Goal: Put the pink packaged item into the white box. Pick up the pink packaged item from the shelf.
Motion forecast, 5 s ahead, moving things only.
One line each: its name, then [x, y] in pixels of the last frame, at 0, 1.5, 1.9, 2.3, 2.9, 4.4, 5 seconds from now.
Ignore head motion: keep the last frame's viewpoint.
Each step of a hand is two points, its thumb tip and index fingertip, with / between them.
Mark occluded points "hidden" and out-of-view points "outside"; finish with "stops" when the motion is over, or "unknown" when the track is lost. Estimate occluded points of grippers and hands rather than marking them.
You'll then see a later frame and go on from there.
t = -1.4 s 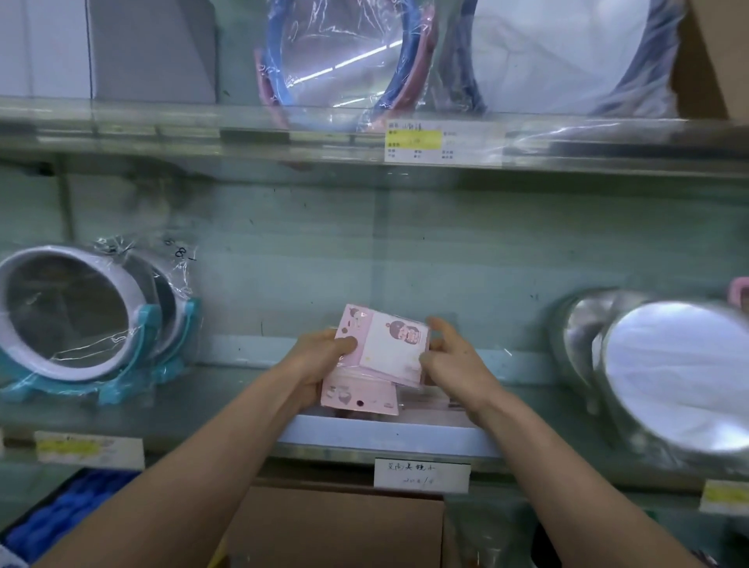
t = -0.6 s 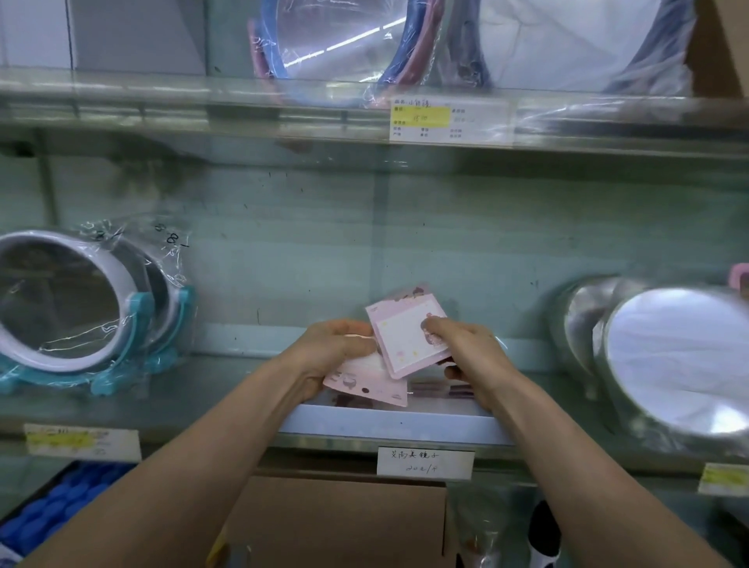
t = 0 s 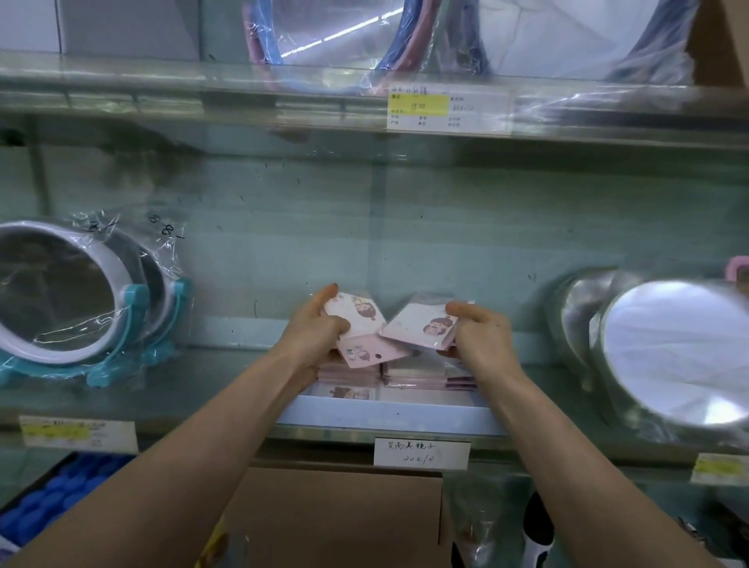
pink cartoon packet: [424, 323] [405, 364] stops
pink cartoon packet: [362, 328] [358, 329] [378, 314] [395, 330] [370, 348] [341, 346] [341, 346]
left hand: [342, 330]/[336, 285] [335, 316]/[338, 301] [373, 330]/[369, 306] [368, 328]/[374, 330] [378, 355]/[375, 336] [314, 346]/[317, 344] [86, 380]/[102, 353]
right hand: [458, 331]/[442, 310] [433, 360]/[425, 362] [379, 342]/[386, 313] [430, 333]/[416, 328] [413, 365]/[415, 353] [387, 343]/[372, 344] [151, 373]/[153, 373]

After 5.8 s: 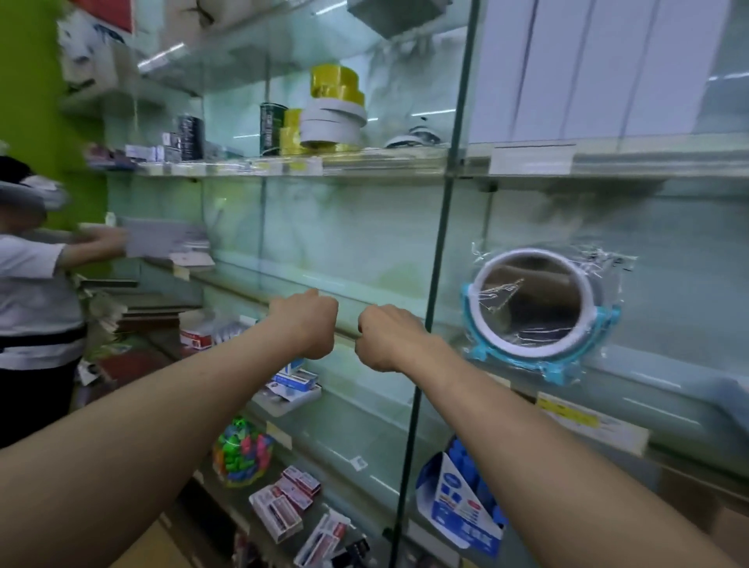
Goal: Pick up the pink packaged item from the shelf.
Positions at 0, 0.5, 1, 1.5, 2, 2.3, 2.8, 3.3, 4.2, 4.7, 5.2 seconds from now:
pink cartoon packet: [192, 259] [192, 259] [192, 259] [192, 259] [192, 259] [192, 259] [192, 259] [197, 268] [215, 261] stops
left hand: [321, 329]/[327, 310] [267, 302]/[274, 287] [253, 288]/[258, 275] [220, 272]/[230, 260] [208, 267]/[220, 256] [213, 262]/[222, 255] [211, 260]/[215, 250] [194, 267]/[201, 258] [209, 243]/[212, 248] [189, 261]/[195, 259] [188, 261]/[200, 257]
right hand: [376, 337]/[377, 340] [300, 303]/[299, 300] [281, 283]/[278, 280] [245, 269]/[240, 265] [224, 264]/[219, 263] [229, 257]/[223, 255] [225, 255]/[222, 253] [202, 261]/[209, 257] [201, 249]/[201, 250] [207, 252]/[211, 255] [207, 254]/[210, 259]

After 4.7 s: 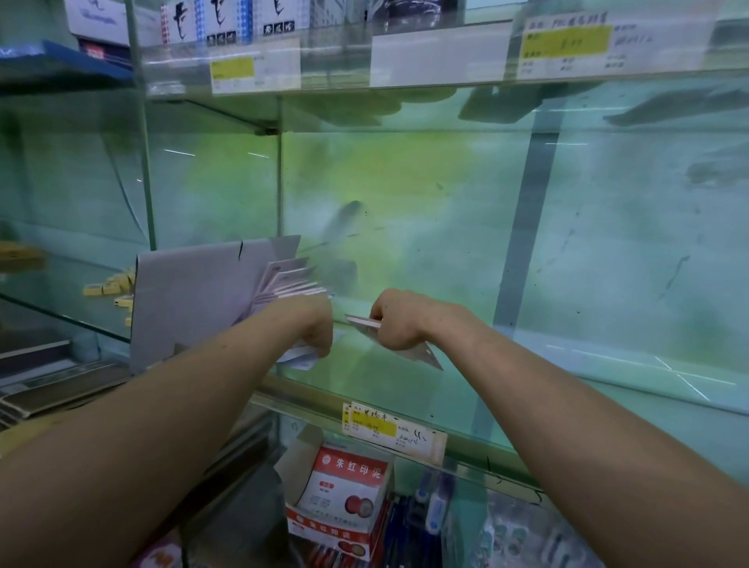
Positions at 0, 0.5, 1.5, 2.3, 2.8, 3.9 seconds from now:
pink cartoon packet: [396, 341] [392, 343] [432, 340] outside hidden hidden
white cartoon packet: [298, 350] [294, 353] [394, 305] outside hidden hidden
left hand: [313, 350]/[310, 334] [311, 351]/[317, 325] [372, 295]/[377, 303] outside unknown
right hand: [386, 328]/[378, 330] [387, 334]/[381, 341] [468, 341]/[453, 331] outside unknown

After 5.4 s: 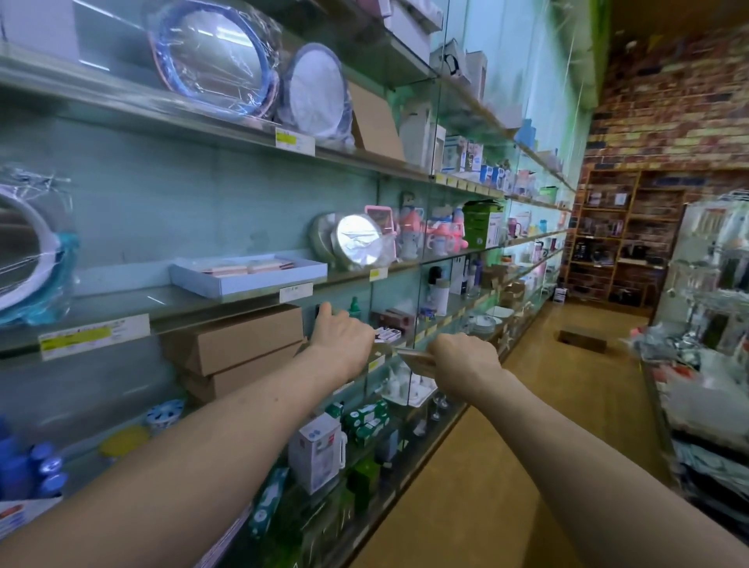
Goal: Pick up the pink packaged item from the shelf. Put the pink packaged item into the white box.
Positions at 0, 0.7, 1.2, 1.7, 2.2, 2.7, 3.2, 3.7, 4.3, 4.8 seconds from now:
pink cartoon packet: [418, 362] [376, 259] [321, 231] [297, 230] [285, 238] [284, 242] [283, 239] [267, 255] [274, 252] [280, 250]
white cartoon packet: hidden hidden [293, 228] [262, 239] [243, 246] [257, 241] [250, 239] [236, 239] [255, 239] [252, 240]
left hand: [348, 335]/[357, 346] [336, 245]/[344, 252] [282, 215]/[281, 225] [238, 228]/[243, 234] [216, 237]/[215, 241] [233, 231]/[234, 236] [223, 233]/[228, 234] [201, 230]/[213, 234] [224, 232]/[233, 235] [233, 245]/[232, 243]
right hand: [446, 363]/[435, 358] [397, 257]/[387, 255] [339, 233]/[327, 229] [299, 229]/[291, 231] [282, 233]/[274, 235] [283, 239]/[270, 238] [266, 251]/[250, 243] [283, 256]/[266, 260] [257, 240]/[247, 243] [254, 238]/[248, 219]

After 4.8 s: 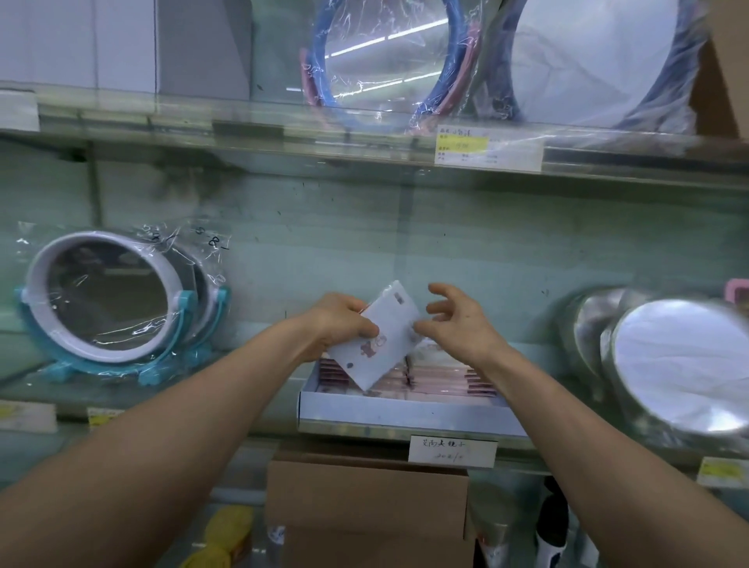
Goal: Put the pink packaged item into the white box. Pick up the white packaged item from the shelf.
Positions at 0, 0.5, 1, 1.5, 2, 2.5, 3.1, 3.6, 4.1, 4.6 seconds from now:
white cartoon packet: [377, 335] [387, 387] [381, 389] [375, 390] [375, 390] hidden hidden hidden hidden hidden
left hand: [373, 332]/[379, 326] [383, 383]/[375, 384] [361, 397]/[361, 388] [364, 363]/[370, 370] [362, 373]/[368, 368] [353, 355]/[361, 344] [225, 417]/[233, 357] outside outside outside
right hand: [415, 323]/[423, 291] [417, 390]/[398, 391] [411, 395]/[409, 397] [438, 363]/[408, 372] [462, 375]/[454, 387] [421, 377]/[420, 391] [281, 413]/[294, 424] [10, 442]/[37, 433] outside outside

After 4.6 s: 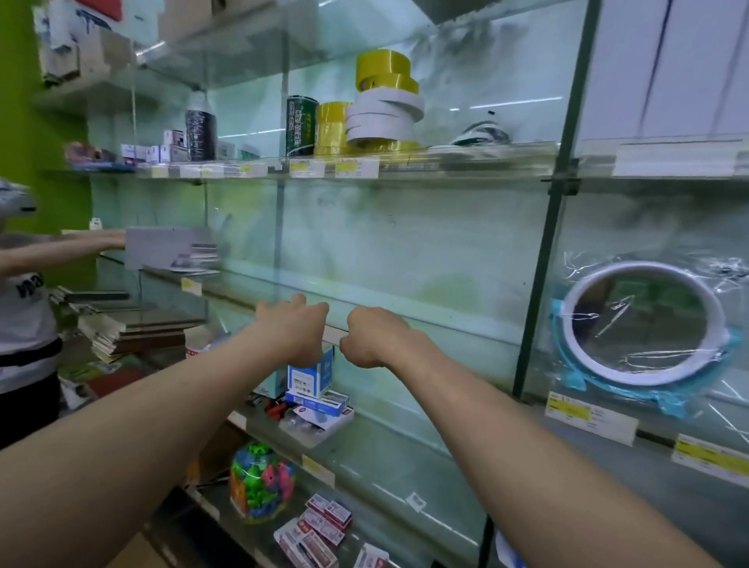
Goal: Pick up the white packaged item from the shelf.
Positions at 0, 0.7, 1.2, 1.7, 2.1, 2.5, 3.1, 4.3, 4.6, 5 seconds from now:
white flat packet: hidden hidden hidden hidden hidden hidden hidden [192, 255] [209, 251] [210, 245]
left hand: [323, 346]/[323, 305] [277, 299]/[281, 276] [244, 287]/[250, 268] [210, 272]/[219, 257] [218, 266]/[223, 255] [211, 258]/[214, 249] [201, 252]/[200, 255] [203, 256]/[194, 255] [203, 249]/[204, 255] [212, 244]/[216, 247]
right hand: [348, 339]/[353, 332] [302, 293]/[301, 293] [263, 282]/[265, 283] [230, 270]/[226, 269] [233, 263]/[233, 263] [227, 259]/[231, 257] [204, 249]/[206, 248] [218, 247]/[221, 249] [220, 248]/[223, 250] [230, 248]/[233, 248]

